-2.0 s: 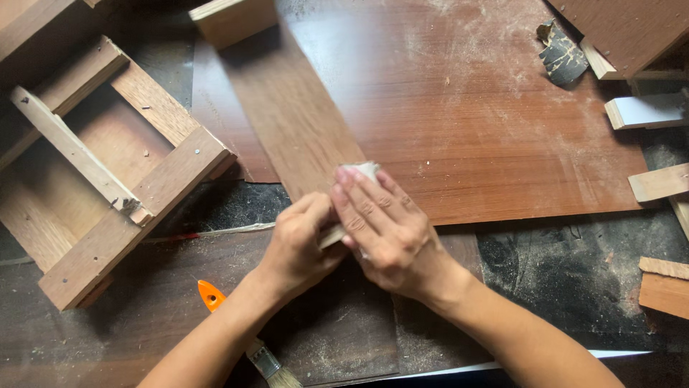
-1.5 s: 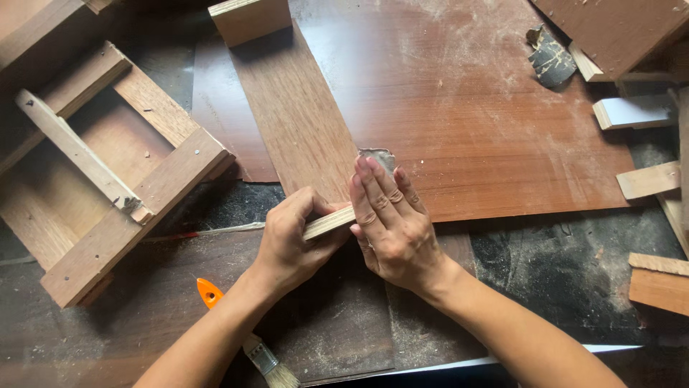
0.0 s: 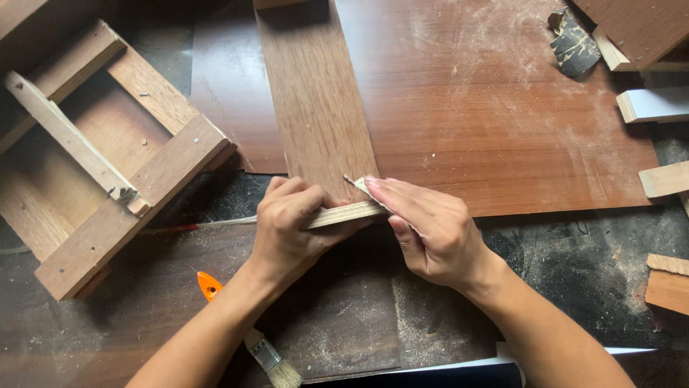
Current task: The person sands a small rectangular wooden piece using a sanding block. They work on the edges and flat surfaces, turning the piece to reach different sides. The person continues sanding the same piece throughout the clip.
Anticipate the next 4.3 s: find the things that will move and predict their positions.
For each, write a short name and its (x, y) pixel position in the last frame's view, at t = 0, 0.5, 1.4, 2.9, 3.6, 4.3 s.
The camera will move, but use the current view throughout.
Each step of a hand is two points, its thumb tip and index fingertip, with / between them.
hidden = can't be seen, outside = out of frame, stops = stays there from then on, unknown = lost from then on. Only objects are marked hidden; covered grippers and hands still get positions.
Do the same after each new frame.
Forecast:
wooden plank with two upright end blocks: (318, 101) (325, 101) (318, 104) (346, 118) (336, 115) (344, 121)
maroon sandpaper with pale backing: (379, 197) (380, 195) (372, 181) (377, 208) hidden hidden
left hand: (357, 222)/(331, 211) (349, 240)/(349, 210) (357, 230)/(363, 184) (350, 239)/(376, 195) (354, 246)/(381, 194) (367, 239)/(389, 192)
right hand: (386, 215)/(371, 182) (394, 198)/(380, 186) (358, 213)/(350, 181) (352, 241)/(346, 206) (388, 220)/(387, 191) (344, 245)/(341, 215)

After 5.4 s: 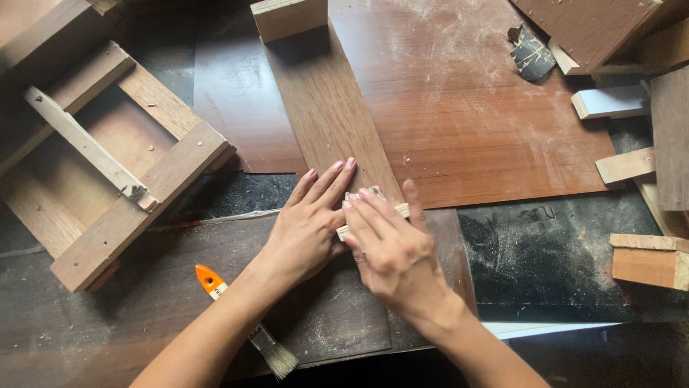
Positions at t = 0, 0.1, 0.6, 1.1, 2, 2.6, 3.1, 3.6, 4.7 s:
maroon sandpaper with pale backing: (374, 203) (367, 206) (359, 210) (361, 210) (391, 197) (369, 213) (376, 211) (401, 202) (383, 212)
left hand: (344, 246)/(362, 197) (346, 246)/(364, 196) (354, 244)/(376, 193) (360, 239)/(375, 191) (364, 242)/(377, 188) (353, 244)/(377, 188) (364, 240)/(378, 190) (352, 240)/(374, 192) (346, 243)/(377, 191)
right hand: (359, 232)/(356, 203) (358, 237)/(352, 209) (357, 237)/(350, 205) (358, 227)/(347, 203) (381, 238)/(378, 203) (355, 257)/(355, 216) (364, 247)/(363, 207) (385, 235)/(385, 199) (369, 253)/(371, 214)

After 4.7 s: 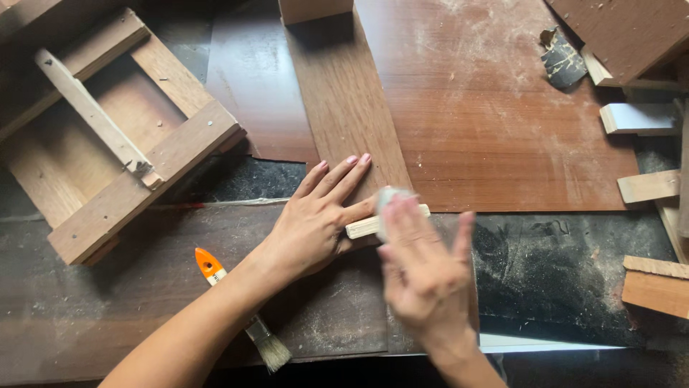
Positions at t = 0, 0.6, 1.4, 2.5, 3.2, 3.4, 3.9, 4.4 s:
wooden plank with two upright end blocks: (351, 113) (351, 114) (349, 117) (410, 193) (401, 245) (392, 258) (375, 296) (374, 303)
maroon sandpaper with pale backing: (395, 209) (356, 220) (445, 210) (570, 159) (484, 124) (439, 132) (371, 165) (343, 178)
left hand: (352, 237)/(390, 187) (366, 227)/(393, 185) (375, 248)/(393, 187) (357, 274)/(373, 225) (340, 262)/(373, 220) (355, 237)/(373, 191) (359, 197)/(325, 156) (343, 208)/(335, 164)
right hand: (377, 249)/(383, 210) (344, 263)/(342, 220) (457, 240)/(438, 202) (540, 181)/(561, 143) (483, 164)/(478, 124) (447, 167)/(431, 131) (381, 170)/(360, 164) (357, 201)/(344, 172)

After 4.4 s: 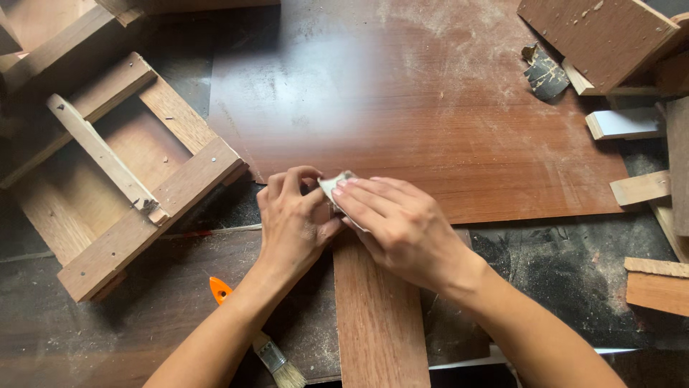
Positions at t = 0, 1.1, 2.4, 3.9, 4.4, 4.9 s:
wooden plank with two upright end blocks: (380, 316) (372, 308) (388, 308) (388, 293) (378, 273) (378, 273)
maroon sandpaper with pale backing: (341, 195) (352, 177) (363, 172) (338, 84) (370, 120) (374, 128)
left hand: (344, 223)/(334, 181) (339, 216)/(314, 153) (342, 211)/(327, 159) (324, 196)/(291, 134) (356, 228)/(370, 205) (425, 308)/(455, 301)
right hand: (356, 217)/(342, 190) (347, 198)/(341, 178) (369, 196)/(357, 175) (350, 20)/(329, 11) (343, 40)/(327, 62) (379, 42)/(363, 63)

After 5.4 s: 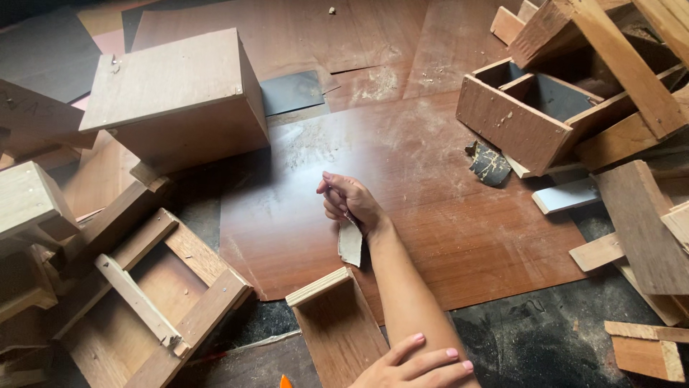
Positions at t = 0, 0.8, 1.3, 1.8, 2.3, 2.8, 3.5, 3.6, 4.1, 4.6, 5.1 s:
wooden plank with two upright end blocks: (355, 370) (355, 370) (351, 373) outside outside outside outside outside outside outside (372, 385)
maroon sandpaper with pale backing: (351, 232) (348, 230) (335, 215) (356, 240) (347, 256) stops
left hand: outside/(464, 385) outside/(459, 385) (322, 280)/(308, 264) (327, 292)/(318, 275) (325, 288)/(316, 273) (327, 288)/(317, 274) (330, 282)/(322, 264) stops
right hand: (327, 173)/(320, 191) (325, 172)/(318, 189) (350, 156)/(346, 182) (367, 256)/(364, 242) (355, 273)/(357, 279) (354, 267)/(353, 266) (356, 274)/(348, 268) stops

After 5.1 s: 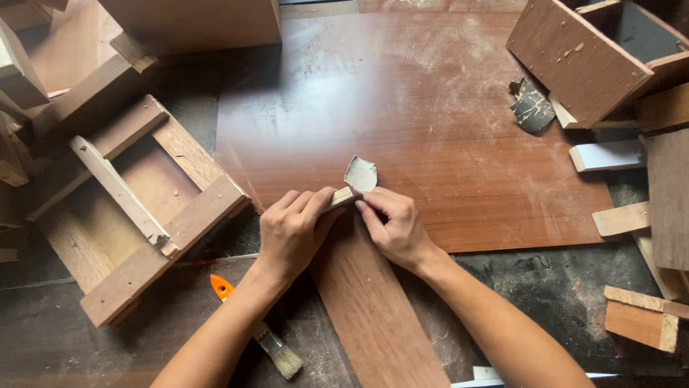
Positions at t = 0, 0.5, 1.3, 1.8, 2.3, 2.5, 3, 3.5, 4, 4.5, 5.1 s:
wooden plank with two upright end blocks: (372, 311) (363, 310) (362, 307) (356, 312) (360, 308) (358, 307) (355, 297) (349, 297) (357, 299) (352, 303) (349, 303)
maroon sandpaper with pale backing: (361, 181) (364, 186) (365, 193) (365, 182) (370, 188) (366, 181) (386, 179) (360, 181) (365, 178) (374, 169) (376, 159)
left hand: (336, 208)/(329, 189) (333, 208)/(328, 191) (331, 205)/(326, 186) (338, 211)/(333, 196) (336, 208)/(331, 192) (336, 206)/(329, 191) (323, 200)/(313, 182) (330, 205)/(317, 187) (335, 204)/(330, 183) (338, 206)/(329, 187) (334, 208)/(327, 189)
right hand: (360, 206)/(356, 201) (362, 207)/(357, 200) (360, 214)/(355, 205) (362, 205)/(358, 200) (361, 209)/(354, 199) (362, 208)/(355, 199) (388, 189)/(383, 194) (369, 204)/(363, 200) (362, 202)/(355, 193) (377, 194)/(379, 173) (359, 207)/(364, 203)

